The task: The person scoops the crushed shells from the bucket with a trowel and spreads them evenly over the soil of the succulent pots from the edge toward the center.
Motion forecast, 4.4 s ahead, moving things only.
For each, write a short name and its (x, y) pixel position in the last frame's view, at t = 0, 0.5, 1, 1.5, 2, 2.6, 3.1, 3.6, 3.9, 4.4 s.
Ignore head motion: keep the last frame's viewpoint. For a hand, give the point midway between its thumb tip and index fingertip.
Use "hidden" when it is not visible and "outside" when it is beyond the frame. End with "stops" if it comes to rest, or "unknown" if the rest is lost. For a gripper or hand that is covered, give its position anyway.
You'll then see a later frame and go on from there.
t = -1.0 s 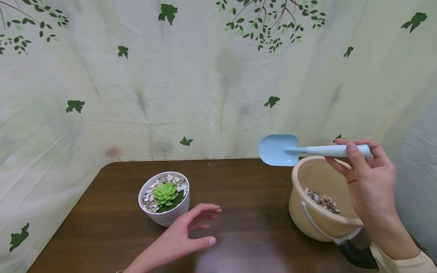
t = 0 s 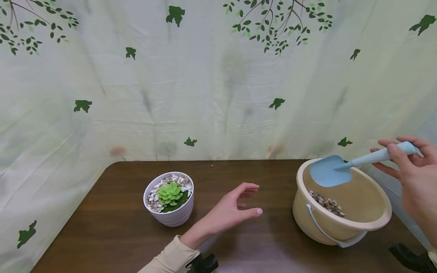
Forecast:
light blue trowel: (352, 164) (339, 174) (335, 184) (335, 186) (334, 188) (333, 189) (332, 190) (330, 195) (331, 192) (333, 190)
left hand: (255, 198) (278, 189) (297, 181) (303, 180) stops
right hand: (384, 141) (357, 152) (336, 164) (337, 161) (332, 165) (331, 167) (330, 171) (327, 173) (330, 171) (336, 164)

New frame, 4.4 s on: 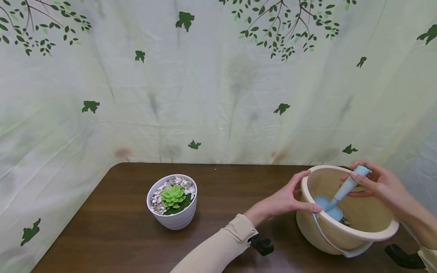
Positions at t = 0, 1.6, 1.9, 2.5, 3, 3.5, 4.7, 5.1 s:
light blue trowel: (339, 198) (364, 186) (364, 185) (360, 184) (357, 184) (350, 182) (308, 172) (293, 174)
left hand: (307, 188) (308, 187) (308, 187) (298, 194) (281, 203) (260, 211) (209, 230) (189, 236)
right hand: (342, 171) (389, 170) (395, 172) (395, 171) (392, 172) (382, 173) (339, 163) (323, 163)

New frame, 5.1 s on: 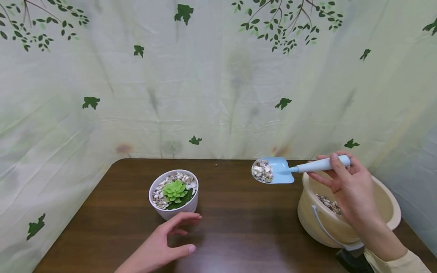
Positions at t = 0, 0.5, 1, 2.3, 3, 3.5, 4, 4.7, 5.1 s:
light blue trowel: (294, 169) (273, 171) (254, 179) (227, 178) (223, 176) (222, 174) stops
left hand: (191, 231) (162, 229) (142, 215) (157, 188) (161, 189) stops
right hand: (324, 158) (302, 160) (281, 164) (249, 166) (242, 164) (239, 162) (237, 162) stops

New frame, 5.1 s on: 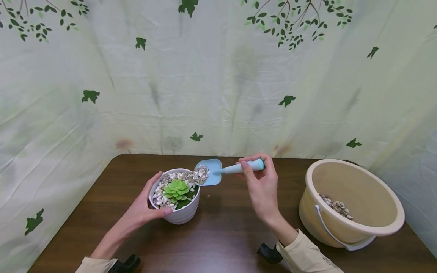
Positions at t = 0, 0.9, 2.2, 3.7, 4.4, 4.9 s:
light blue trowel: (224, 171) (223, 172) (221, 171) (216, 171) (213, 169) (219, 166)
right hand: (239, 162) (237, 164) (233, 165) (225, 174) (221, 177) (232, 169)

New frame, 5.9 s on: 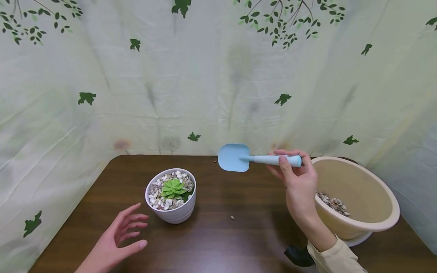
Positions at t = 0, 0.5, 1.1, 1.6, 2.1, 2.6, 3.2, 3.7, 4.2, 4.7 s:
light blue trowel: (253, 159) (273, 160) (307, 159) (336, 156) (368, 161) (363, 168) (347, 175) (344, 185) (349, 198) (345, 200)
left hand: (138, 221) (164, 236) (210, 226) (240, 213) (260, 203) (288, 192) (308, 183) stops
right hand: (277, 156) (302, 158) (340, 154) (375, 145) (407, 142) (390, 145) (356, 157) (347, 163) (343, 171) (340, 175)

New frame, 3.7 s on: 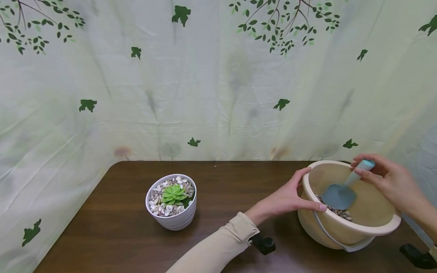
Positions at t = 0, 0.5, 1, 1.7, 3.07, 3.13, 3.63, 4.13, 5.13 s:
light blue trowel: (345, 188) (350, 201) (346, 203) (338, 195) (361, 185) (362, 185) (367, 183) (361, 179) (323, 171)
left hand: (310, 185) (310, 185) (309, 185) (309, 185) (308, 185) (308, 185) (308, 184) (304, 188) (265, 207)
right hand: (347, 166) (343, 174) (340, 178) (342, 174) unknown

